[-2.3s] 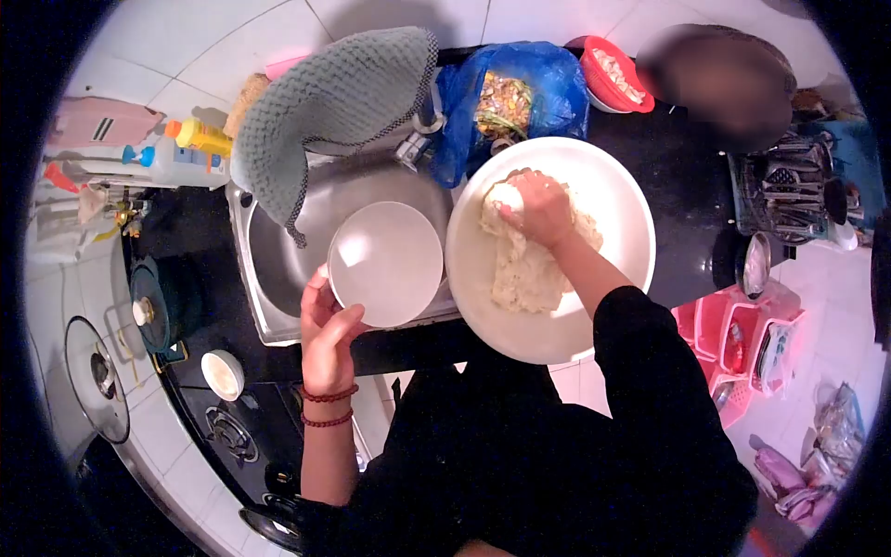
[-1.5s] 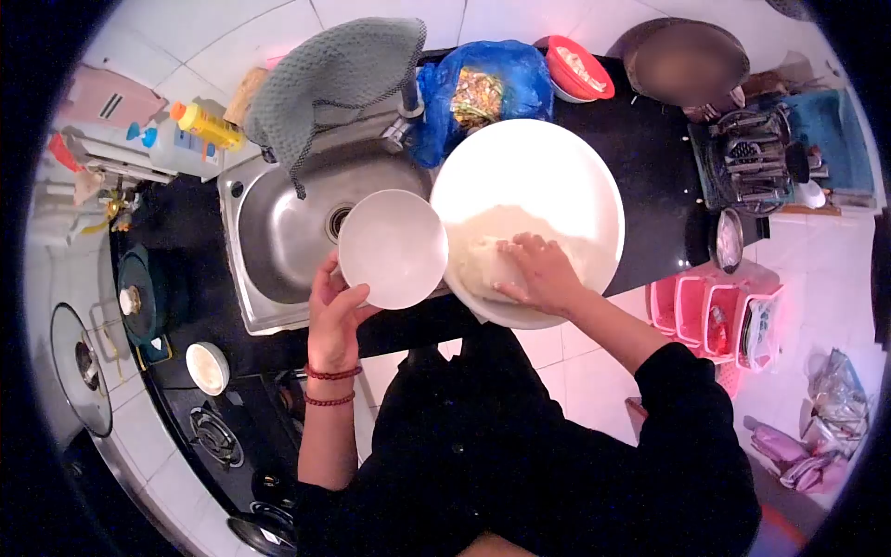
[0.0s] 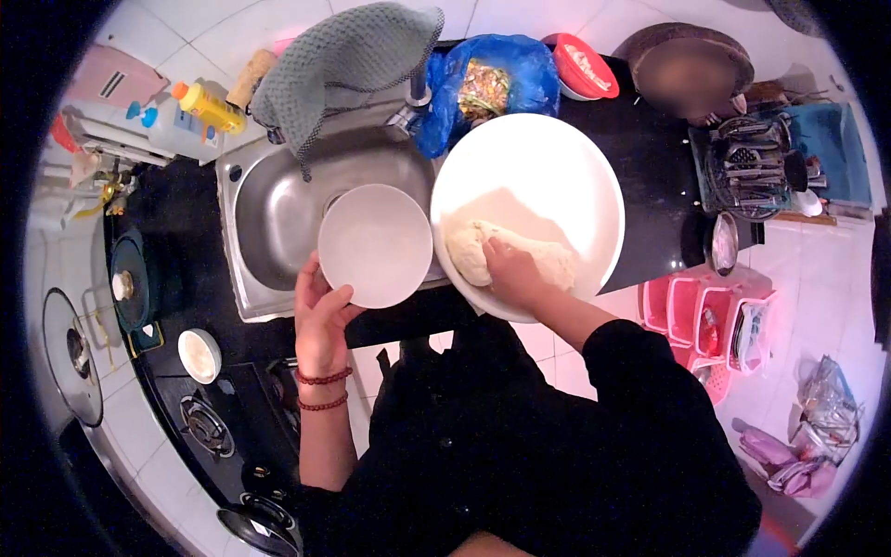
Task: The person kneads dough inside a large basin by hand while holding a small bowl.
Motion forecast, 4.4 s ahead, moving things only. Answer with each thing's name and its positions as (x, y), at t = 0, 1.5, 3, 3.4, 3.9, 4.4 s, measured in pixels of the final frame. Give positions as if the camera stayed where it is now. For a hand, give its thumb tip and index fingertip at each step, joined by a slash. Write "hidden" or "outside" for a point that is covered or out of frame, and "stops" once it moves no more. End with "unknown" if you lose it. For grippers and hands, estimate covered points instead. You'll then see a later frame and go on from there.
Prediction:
small white bowl: (374, 246) (383, 256) (411, 229) (432, 214) (435, 212) (497, 181)
lump of dough: (510, 259) (505, 218) (513, 213) (513, 216) (507, 215) (539, 237)
left hand: (345, 288)/(326, 250) (352, 299)/(332, 258) (376, 268)/(360, 230) (399, 250)/(377, 212) (405, 252)/(380, 214) (496, 219)/(458, 177)
right hand: (489, 279)/(486, 251) (470, 264)/(467, 259) (501, 242)/(500, 241) (504, 183)/(511, 189) (490, 203)/(490, 200) (495, 170)/(495, 171)

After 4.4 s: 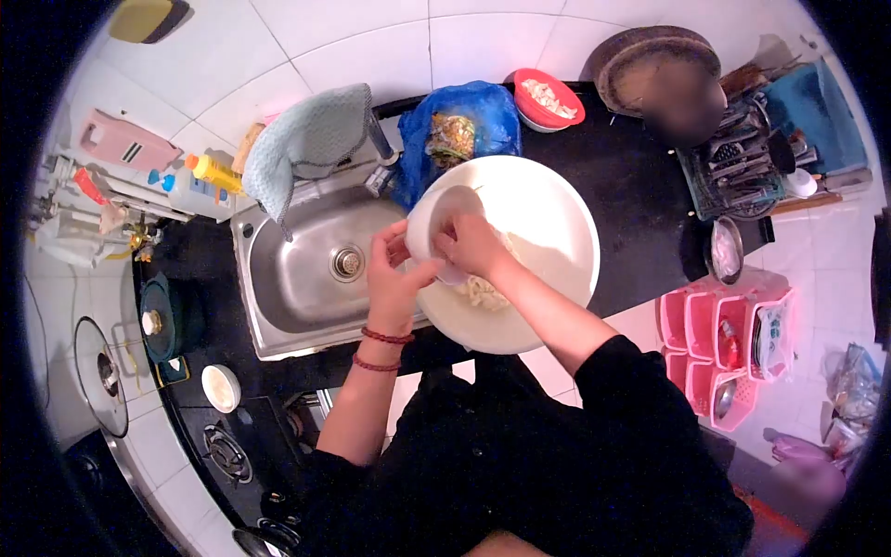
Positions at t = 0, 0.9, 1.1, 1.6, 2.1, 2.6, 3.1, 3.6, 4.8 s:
small white bowl: (441, 227) (371, 260) (355, 268) (348, 288) (348, 289) (354, 296) (345, 308) (348, 312) (364, 297)
lump of dough: (486, 273) (480, 252) (478, 250) (463, 252) (472, 255) (478, 252) (478, 254) (478, 261) (475, 267)
left hand: (440, 261)/(409, 228) (353, 291)/(336, 267) (338, 299)/(324, 275) (329, 321)/(314, 294) (331, 322)/(315, 297) (334, 330)/(320, 304) (325, 344)/(310, 317) (324, 343)/(312, 319) (341, 327)/(329, 303)
right hand: (445, 216)/(449, 217) (460, 240)/(453, 208) (465, 226)/(456, 206) (457, 205)/(462, 186) (452, 193)/(465, 222) (456, 210)/(495, 189) (461, 210)/(471, 188) (451, 234)/(459, 224) (457, 229)/(475, 219)

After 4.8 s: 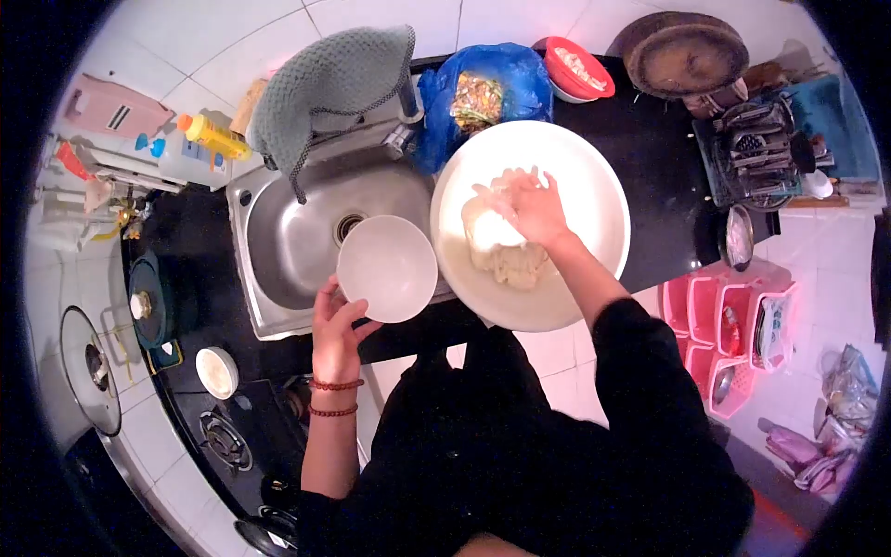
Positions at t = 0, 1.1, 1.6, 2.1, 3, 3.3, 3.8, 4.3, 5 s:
small white bowl: (387, 269) (383, 263) (368, 252) (379, 245) (380, 260) (399, 255) (406, 261) (391, 265) (354, 252)
lump of dough: (507, 238) (505, 267) (507, 258) (506, 223) (511, 235) stops
left hand: (361, 305)/(345, 276) (355, 296)/(340, 267) (342, 285)/(330, 259) (346, 278)/(340, 256) (350, 297)/(341, 269) (367, 286)/(359, 260) (375, 294)/(366, 264) (359, 299)/(351, 269) (327, 288)/(318, 261)
right hand: (491, 196)/(508, 186) (503, 251)/(515, 219) (482, 282)/(478, 233) (489, 239)/(488, 194) (526, 232)/(531, 214) (604, 251)/(604, 246) (575, 295)/(579, 289) (541, 307)/(557, 301) (493, 162)/(506, 160)

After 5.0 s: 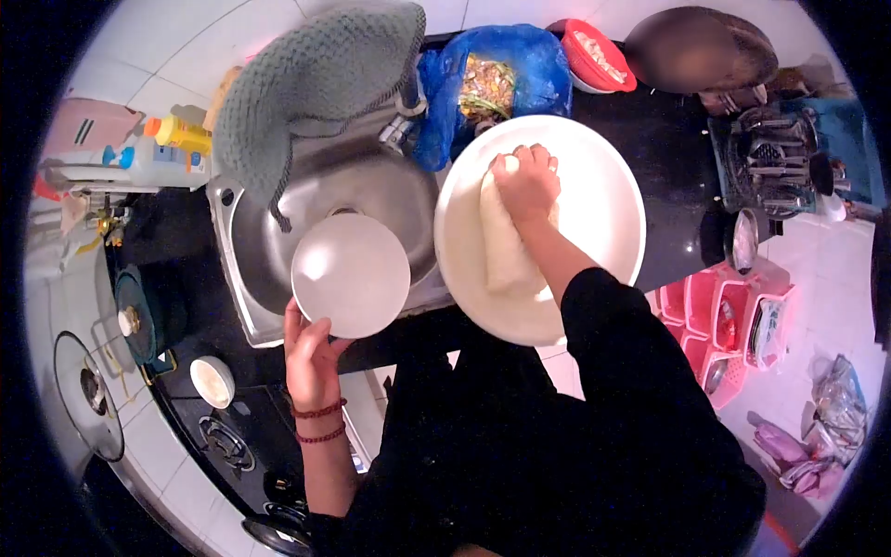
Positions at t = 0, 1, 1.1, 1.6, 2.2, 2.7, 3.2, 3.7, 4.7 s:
small white bowl: (351, 276) (377, 274) (367, 262) (366, 282) (347, 278) (346, 272) (364, 319) (350, 303) (381, 305)
lump of dough: (515, 227) (521, 257) (521, 246) (509, 231) (534, 275) (515, 217) (526, 275) (520, 272) (527, 190)
left hand: (324, 322)/(311, 284) (345, 313)/(330, 274) (337, 306)/(324, 268) (331, 328)/(318, 284) (317, 320)/(306, 281) (314, 313)/(306, 276) (334, 359)/(320, 318) (324, 345)/(312, 309) (350, 350)/(338, 311)
right hand: (502, 159)/(516, 156) (492, 230)/(504, 218) (492, 209)/(502, 202) (491, 198)/(512, 202) (502, 294)/(513, 251) (495, 181)/(505, 166) (519, 294)/(527, 251) (487, 301)/(487, 253) (542, 222)/(555, 177)

